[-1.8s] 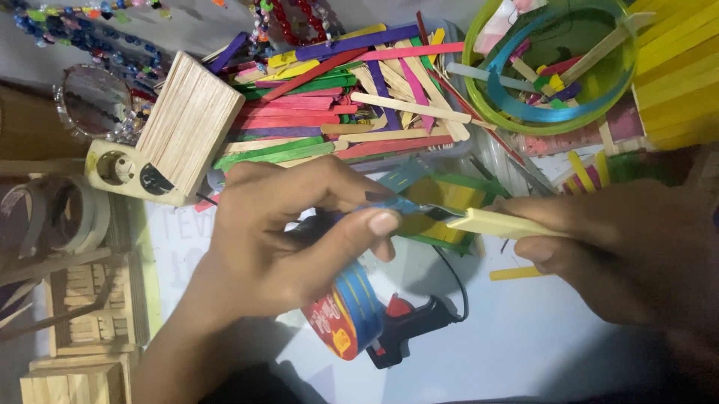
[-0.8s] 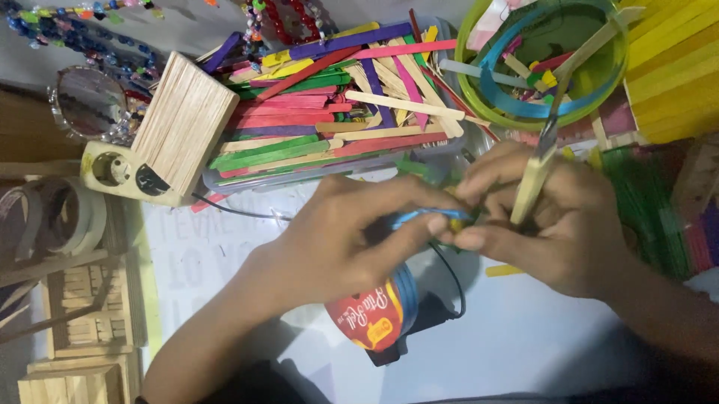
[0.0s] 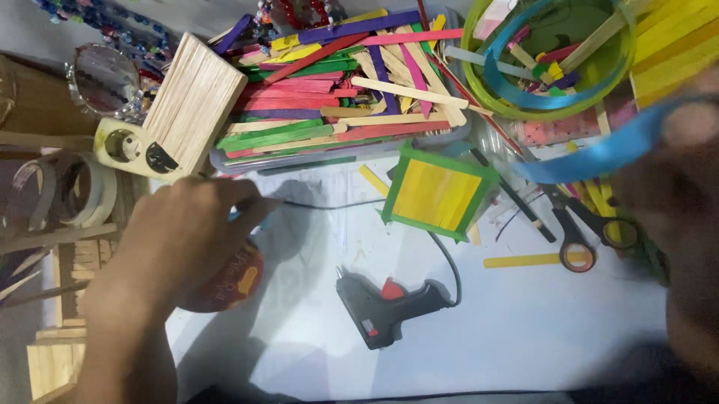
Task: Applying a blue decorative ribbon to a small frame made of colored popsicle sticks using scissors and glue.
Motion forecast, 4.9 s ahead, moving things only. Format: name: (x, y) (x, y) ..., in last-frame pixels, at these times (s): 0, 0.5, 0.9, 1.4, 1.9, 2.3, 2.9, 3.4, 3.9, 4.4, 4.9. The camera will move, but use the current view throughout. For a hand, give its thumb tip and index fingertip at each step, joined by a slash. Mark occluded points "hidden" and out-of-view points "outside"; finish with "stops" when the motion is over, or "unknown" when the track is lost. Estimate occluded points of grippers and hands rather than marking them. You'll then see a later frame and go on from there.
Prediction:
blue ribbon spool with red label: (222, 275) (195, 245) stops
strip of blue ribbon: hidden hidden (530, 181) (308, 84) (306, 70) (323, 76) (384, 135) (405, 140) (462, 202) (460, 126) (438, 166)
pale yellow utility knife: hidden hidden hidden (655, 116) (628, 170) (612, 201) (588, 222) (548, 255) stops
left hand: (266, 206)/(246, 215) (353, 238)/(340, 201) (455, 219)/(470, 211) (287, 55)/(259, 79) (300, 63)/(279, 71) (325, 82)/(295, 83) (373, 135)/(345, 144) (383, 156)/(347, 151) (445, 177)/(409, 180) (411, 183)/(426, 176) (385, 146)/(410, 128)

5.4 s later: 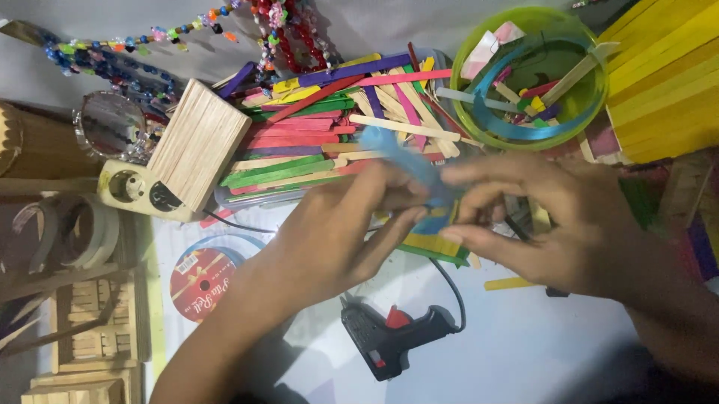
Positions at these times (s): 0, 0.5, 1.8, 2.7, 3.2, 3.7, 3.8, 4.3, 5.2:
strip of blue ribbon: (418, 174) (450, 184) (433, 177) (433, 166) (429, 163) (421, 162) (418, 161) (423, 168) (447, 182)
left hand: (420, 221)/(401, 200) (417, 233)/(414, 222) (443, 222)/(428, 192) (428, 198)/(419, 192) (429, 195)/(417, 199) (416, 189)/(419, 186) (413, 189)/(415, 189) (420, 198)/(420, 182) (433, 215)/(433, 196)
right hand: (449, 238)/(451, 179) (443, 254)/(435, 180) (453, 208)/(458, 221) (444, 203)/(438, 187) (441, 203)/(451, 189) (438, 206)/(445, 191) (437, 207)/(446, 193) (440, 221)/(444, 190) (450, 204)/(449, 191)

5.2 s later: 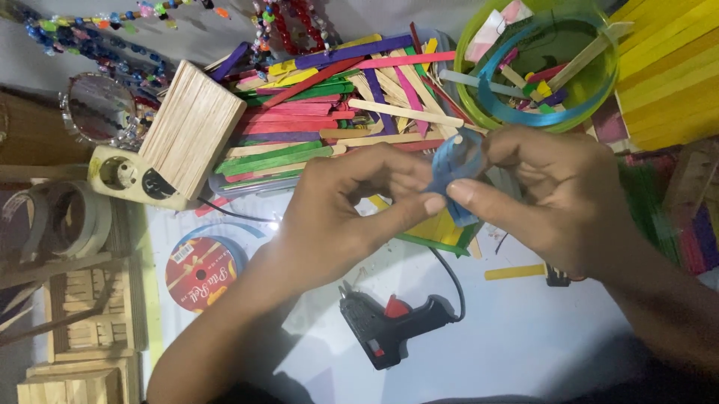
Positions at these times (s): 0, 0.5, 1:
strip of blue ribbon: (453, 171) (441, 153) (453, 215)
left hand: (438, 204)/(438, 184) (411, 173)/(410, 142) (434, 219)/(432, 210)
right hand: (455, 193)/(454, 179) (467, 191)/(472, 187) (459, 235)/(456, 210)

